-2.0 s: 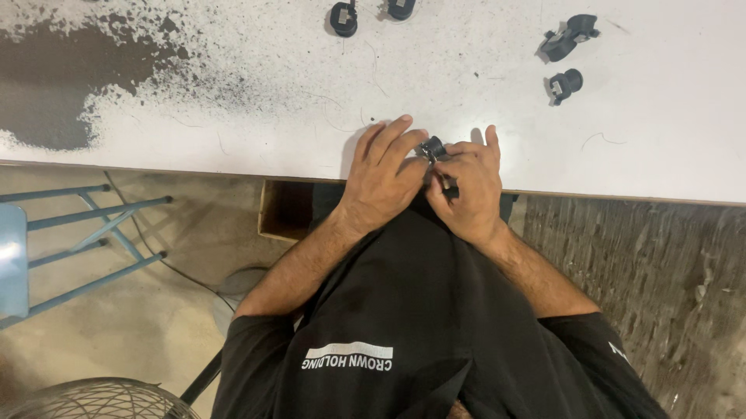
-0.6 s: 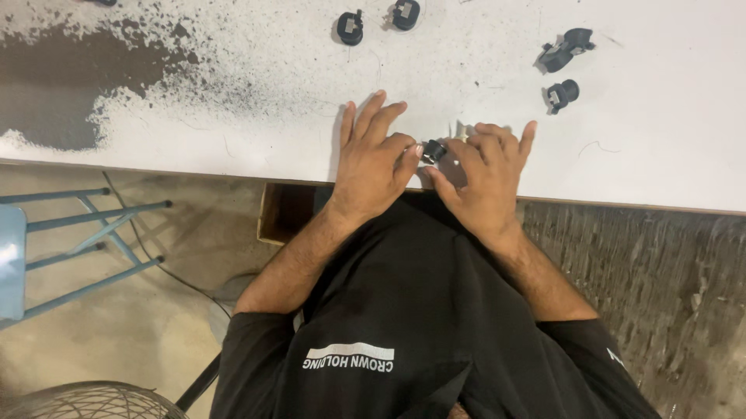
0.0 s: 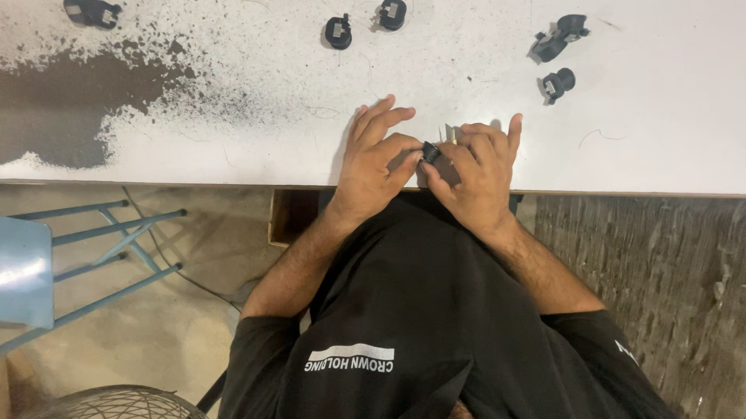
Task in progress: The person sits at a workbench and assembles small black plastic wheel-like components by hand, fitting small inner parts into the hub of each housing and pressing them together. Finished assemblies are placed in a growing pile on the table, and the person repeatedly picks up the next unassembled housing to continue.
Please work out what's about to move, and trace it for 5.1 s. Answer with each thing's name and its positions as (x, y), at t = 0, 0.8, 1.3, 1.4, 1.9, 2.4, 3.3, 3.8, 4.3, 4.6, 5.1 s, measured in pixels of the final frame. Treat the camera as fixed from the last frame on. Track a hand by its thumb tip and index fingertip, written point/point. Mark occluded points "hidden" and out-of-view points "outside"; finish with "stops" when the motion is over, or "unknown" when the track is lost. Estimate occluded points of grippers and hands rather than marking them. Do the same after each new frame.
black plastic spool with metal tab: (430, 152) (428, 153) (435, 151) (434, 151) (442, 144) (540, 66) stops
black plastic spool with metal tab: (338, 33) (338, 33) (338, 33) (338, 33) (338, 33) (367, 45) (434, 145) (428, 145) stops
small blade with taped handle: (450, 134) (451, 132) (449, 182) (449, 183) (461, 175) (481, 124) (455, 129) (442, 171) (443, 175) stops
left hand: (416, 157)/(415, 149) (409, 160)/(404, 154) (425, 164)/(415, 160) (424, 164)/(415, 159) (431, 160)/(423, 155) (379, 61)/(369, 41) (419, 153)/(421, 144) (420, 159)/(417, 149) (425, 160)/(420, 162) (418, 156)/(414, 154) (418, 161)/(418, 155)
right hand: (428, 166)/(440, 147) (434, 169)/(444, 149) (442, 177)/(445, 170) (442, 177)/(444, 170) (454, 165)/(456, 154) (482, 149)/(470, 138) (433, 160)/(447, 142) (439, 172)/(447, 158) (436, 171)/(440, 163) stops

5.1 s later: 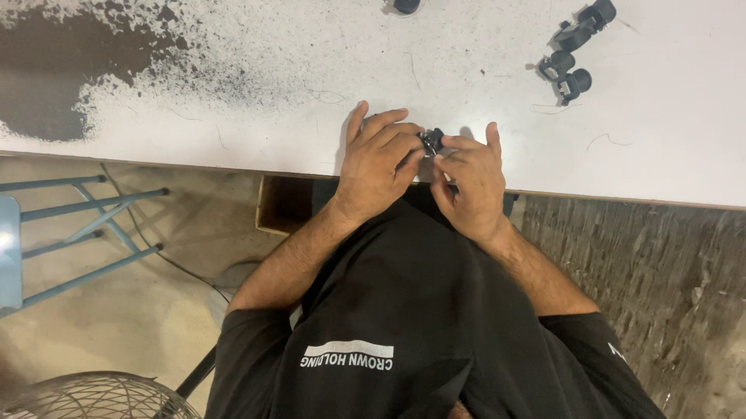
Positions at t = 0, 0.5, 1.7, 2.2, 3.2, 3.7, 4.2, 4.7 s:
black plastic spool with metal tab: (431, 141) (434, 141) (430, 143) (428, 144) (437, 150) (480, 120) (555, 86) (555, 86)
black plastic spool with metal tab: (406, 3) (406, 3) (406, 3) (406, 3) (406, 3) (406, 3) (420, 1) (454, 129)
small blade with taped handle: (445, 172) (450, 173) (445, 120) (445, 122) (447, 177) (489, 149) (505, 120) (468, 103)
left hand: (418, 155)/(419, 149) (422, 154)/(421, 150) (417, 144)/(416, 138) (406, 151)/(405, 145) (419, 154)/(411, 151) (427, 135)/(418, 126) (433, 7)/outside (429, 145)/(442, 112)
right hand: (440, 167)/(440, 163) (443, 165)/(444, 163) (423, 159)/(439, 135) (423, 161)/(439, 140) (439, 173)/(445, 166) (479, 144)/(484, 135) (504, 134)/(505, 121) (444, 146)/(456, 113)

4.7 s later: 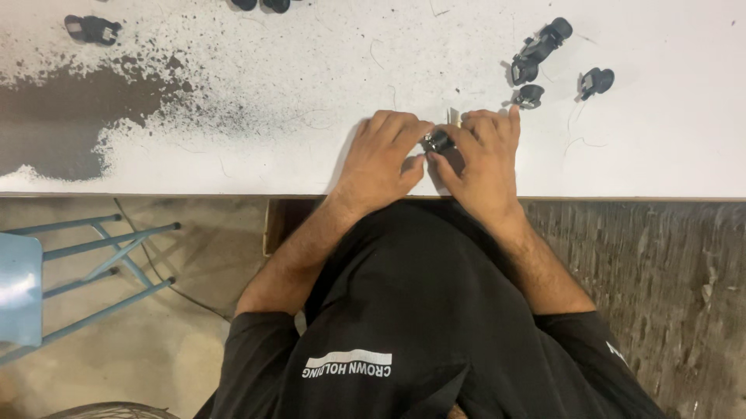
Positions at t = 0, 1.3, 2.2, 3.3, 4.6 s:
black plastic spool with metal tab: (437, 141) (430, 154) (428, 153) (432, 172) (426, 167)
small blade with taped handle: (453, 119) (443, 184) (442, 184) (452, 148) (445, 147)
left hand: (420, 160)/(428, 128) (426, 169)/(422, 165) (417, 168)/(420, 158) (419, 166)/(420, 161) (410, 174)/(404, 168)
right hand: (435, 160)/(443, 128) (437, 180)/(443, 173) (438, 176)/(436, 171) (429, 183)/(440, 163) (427, 181)/(437, 160)

